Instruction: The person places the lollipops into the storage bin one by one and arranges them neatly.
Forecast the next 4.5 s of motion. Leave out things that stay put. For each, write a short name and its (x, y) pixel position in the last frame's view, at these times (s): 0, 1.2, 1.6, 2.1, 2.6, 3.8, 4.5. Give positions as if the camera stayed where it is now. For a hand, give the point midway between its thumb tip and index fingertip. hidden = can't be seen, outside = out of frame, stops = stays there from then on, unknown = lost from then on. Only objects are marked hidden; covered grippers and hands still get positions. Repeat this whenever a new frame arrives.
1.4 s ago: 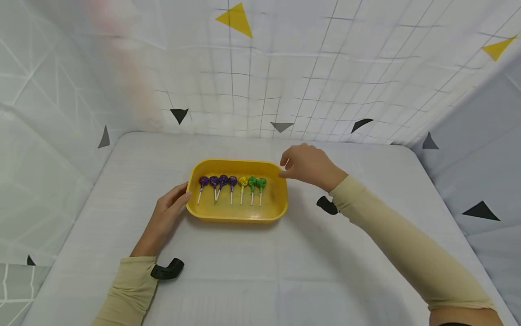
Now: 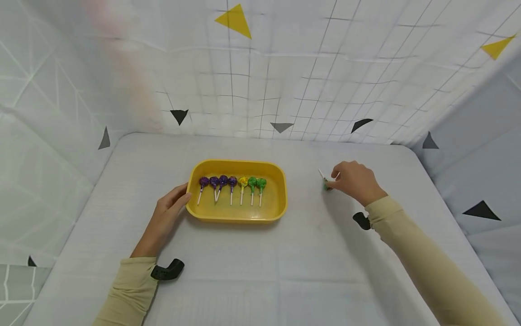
green lollipop with white stick: (326, 182) (320, 189) (320, 190) (319, 192) (318, 193) (300, 176) (278, 181)
right hand: (335, 182) (332, 181) (326, 187) (323, 188) (324, 188) (303, 173) (281, 176)

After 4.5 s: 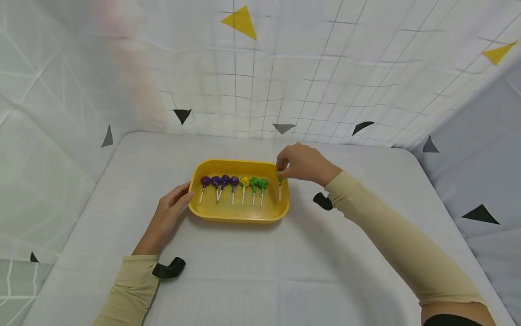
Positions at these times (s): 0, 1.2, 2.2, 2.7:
green lollipop with white stick: (280, 181) (273, 192) stops
right hand: (283, 176) (272, 176) (275, 179) unknown

